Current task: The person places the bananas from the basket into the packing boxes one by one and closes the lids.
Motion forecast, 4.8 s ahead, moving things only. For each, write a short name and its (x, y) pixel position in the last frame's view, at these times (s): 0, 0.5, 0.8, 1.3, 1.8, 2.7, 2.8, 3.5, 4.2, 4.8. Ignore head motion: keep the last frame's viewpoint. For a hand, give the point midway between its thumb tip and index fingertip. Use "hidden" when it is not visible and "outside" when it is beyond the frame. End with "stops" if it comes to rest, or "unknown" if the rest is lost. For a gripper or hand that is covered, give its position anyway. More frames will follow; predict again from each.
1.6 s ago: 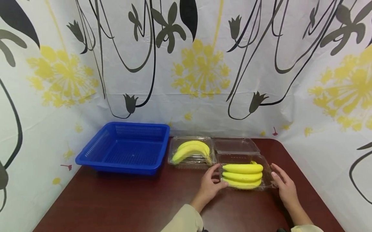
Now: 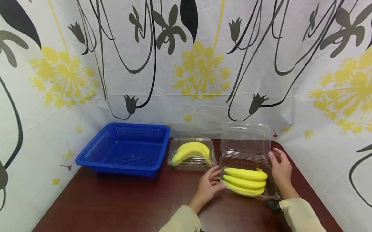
clear plastic clamshell box with three bananas: (247, 176) (248, 175) (248, 175) (249, 173) (248, 173) (248, 173) (248, 173) (247, 172) (247, 169) (245, 167)
right hand: (276, 150) (281, 150) (283, 153) (285, 161) (277, 165) (278, 169) (278, 169) (276, 169) (278, 168) (278, 172)

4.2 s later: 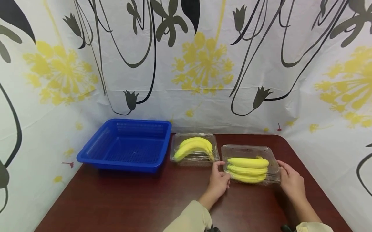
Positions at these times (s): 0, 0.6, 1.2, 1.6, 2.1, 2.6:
clear plastic clamshell box with three bananas: (251, 165) (248, 163) (249, 163) (246, 160) (245, 154) (245, 154)
left hand: (231, 169) (230, 169) (231, 167) (230, 165) (230, 166) (221, 167)
right hand: (283, 164) (283, 168) (282, 168) (282, 166) (273, 164) (260, 164)

